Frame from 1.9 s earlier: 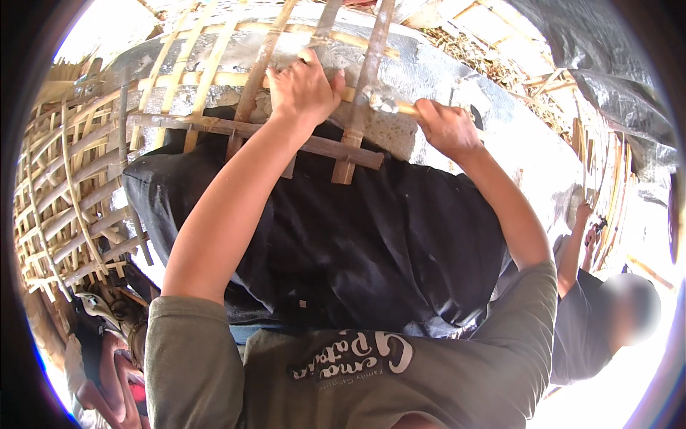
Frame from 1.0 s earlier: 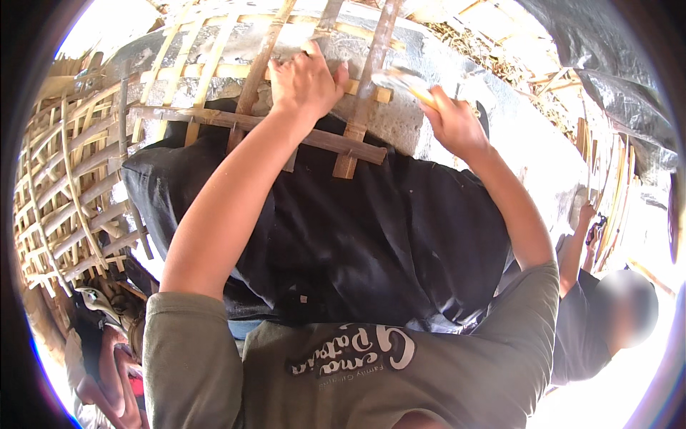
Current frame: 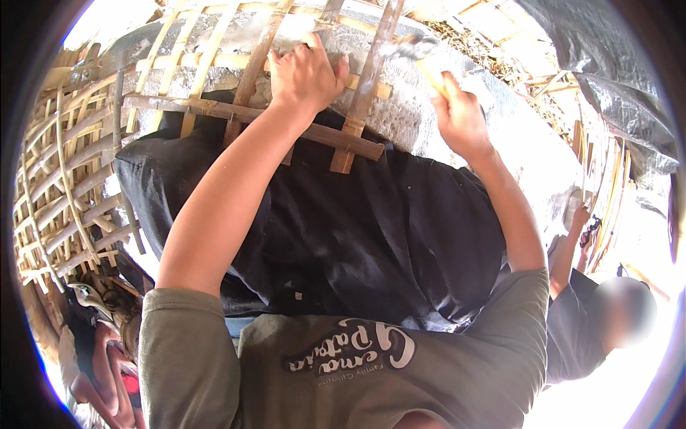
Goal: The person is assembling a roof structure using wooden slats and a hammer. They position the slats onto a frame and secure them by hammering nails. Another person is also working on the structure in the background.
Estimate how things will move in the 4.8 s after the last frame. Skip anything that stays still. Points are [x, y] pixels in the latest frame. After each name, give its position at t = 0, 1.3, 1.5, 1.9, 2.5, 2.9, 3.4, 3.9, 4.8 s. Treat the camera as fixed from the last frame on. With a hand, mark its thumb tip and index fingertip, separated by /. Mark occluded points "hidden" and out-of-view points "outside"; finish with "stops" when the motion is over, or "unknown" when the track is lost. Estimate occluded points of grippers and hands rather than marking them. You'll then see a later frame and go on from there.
hammer with wooden handle: [436, 82] [422, 92] [420, 91] [420, 91] [421, 90] [421, 89] [446, 91] [479, 140] [457, 134]
bamboo lattice panel: [263, 64] [266, 62] [264, 61] [264, 62] [262, 61] [262, 62] [261, 57] [267, 55] [271, 47]
right hand: [434, 92]/[439, 82] [417, 103]/[424, 93] [417, 102]/[424, 92] [419, 102]/[424, 92] [421, 103]/[426, 88] [419, 100]/[426, 88] [444, 99]/[452, 95] [506, 99]/[490, 101] [482, 109]/[476, 112]

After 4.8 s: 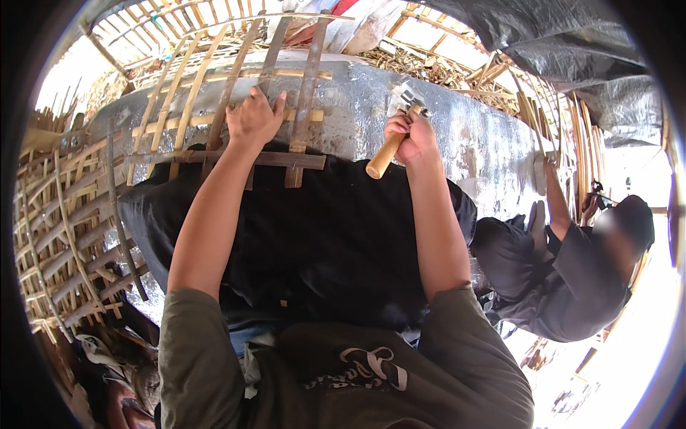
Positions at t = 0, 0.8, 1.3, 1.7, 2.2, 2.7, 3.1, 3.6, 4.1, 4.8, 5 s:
hammer with wooden handle: [394, 137] [391, 130] [417, 108] [455, 78] [393, 140] [385, 133] [382, 136] [378, 139] stops
bamboo lattice panel: [227, 105] [239, 85] [237, 75] [228, 59] [220, 81] [254, 102] [258, 116] [257, 130] [252, 142] [260, 133] [253, 126]
left hand: [282, 96]/[250, 91] [272, 91]/[240, 86] [262, 78]/[233, 77] [233, 69]/[210, 68] [237, 86]/[215, 88] [285, 127]/[258, 106] [290, 136]/[262, 115] [286, 150]/[265, 130] [184, 135]/[180, 121] [215, 355]/[216, 350] [209, 367]/[209, 361]
right hand: [408, 108]/[402, 112] [406, 99]/[392, 100] [411, 85]/[406, 91] [426, 69]/[436, 66] [375, 128]/[373, 123] [372, 119]/[378, 118] [391, 100]/[349, 116] [341, 141]/[332, 140] [344, 142]/[334, 140] [349, 136]/[329, 135] [354, 135]/[333, 132]

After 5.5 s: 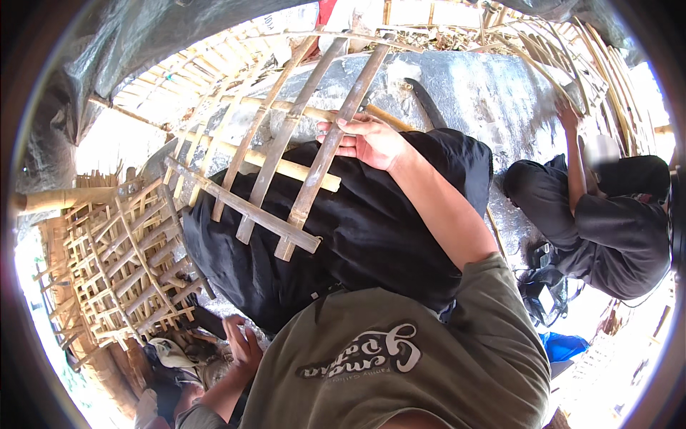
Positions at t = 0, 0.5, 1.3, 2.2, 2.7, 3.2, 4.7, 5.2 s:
bamboo lattice panel: [263, 131] [264, 138] [270, 135] [267, 141] [274, 140] [276, 135] [250, 189] [250, 183]
thin pale bamboo slat: hidden hidden hidden hidden hidden [490, 221] [499, 184] [489, 172]
left hand: [254, 331]/[247, 321] [301, 313]/[298, 303] [245, 304]/[244, 301] [260, 140]/[251, 137] [275, 132]/[258, 125] [275, 109]/[258, 117] [223, 187]/[215, 192] [223, 185]/[217, 186]
right hand: [344, 122]/[330, 122] [343, 120]/[329, 124] [345, 122]/[333, 122] [343, 123]/[330, 126] [343, 126]/[331, 131] [341, 127]/[328, 132] [476, 186]/[476, 176] [488, 180]/[491, 171]

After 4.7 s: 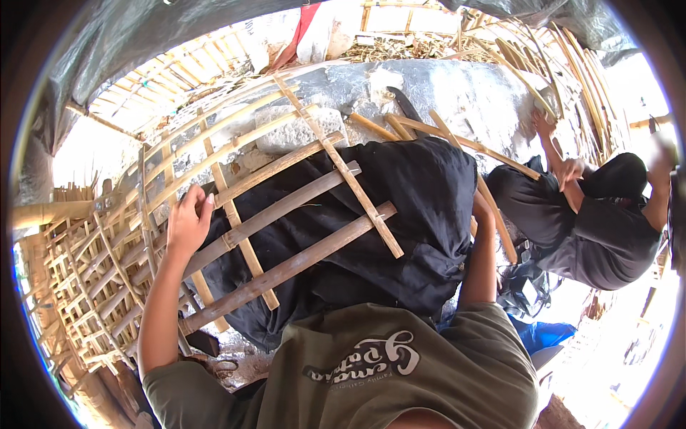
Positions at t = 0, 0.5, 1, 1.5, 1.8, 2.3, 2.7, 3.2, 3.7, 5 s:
thin pale bamboo slat: [479, 186] [470, 174] [472, 176] [510, 138] [503, 146] [485, 149] [460, 133] [461, 133] [457, 116] hidden
bunch of bamboo slats: [466, 143] [466, 143] [466, 143] [466, 143] [466, 143] [466, 143] [468, 136] [468, 136] [471, 126] [435, 131]
right hand: [458, 188]/[457, 179] [468, 182]/[471, 173] [473, 175]/[471, 167] [502, 148]/[511, 142] [498, 156]/[505, 150] [478, 140]/[482, 134] [456, 144]/[456, 127] [447, 143]/[455, 116] [454, 124]/[459, 97] [443, 164]/[446, 163]

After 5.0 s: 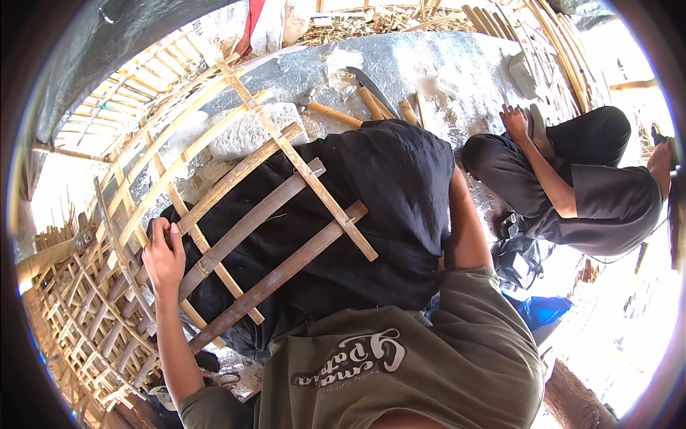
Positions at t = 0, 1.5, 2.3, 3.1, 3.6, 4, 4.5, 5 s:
bamboo lattice panel: [204, 209] [200, 214] [201, 216] [211, 205] [210, 205] [211, 205] [215, 200] [219, 198]
left hand: [170, 226]/[166, 225] [172, 230]/[172, 227] [181, 226]/[178, 220] [285, 151]/[280, 135] stops
right hand: [415, 145]/[418, 144] [587, 130]/[588, 121] [428, 180]/[429, 166] [448, 134]/[453, 133] [452, 130]/[452, 129] [453, 129]/[452, 126] [465, 84]/[465, 82] [453, 109]/[463, 102]

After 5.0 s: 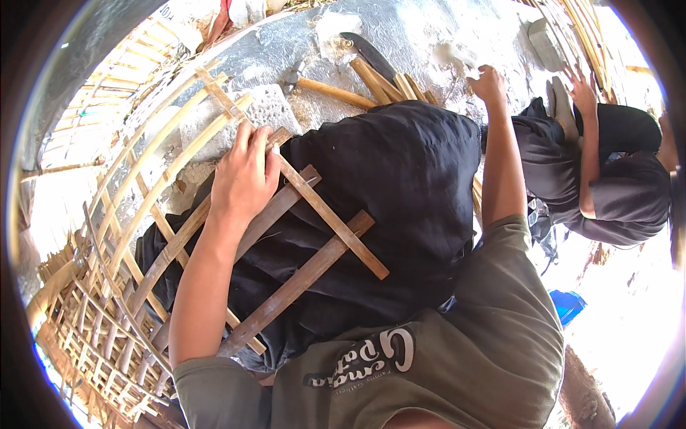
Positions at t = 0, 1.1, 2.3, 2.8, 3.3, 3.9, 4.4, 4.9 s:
right hand: [469, 78]/[480, 70] [486, 77]/[488, 70] [483, 85]/[479, 82] [485, 43]/[490, 43] [468, 72]/[473, 73] [469, 72]/[472, 73] [473, 74]/[472, 75] [485, 64]/[485, 61]

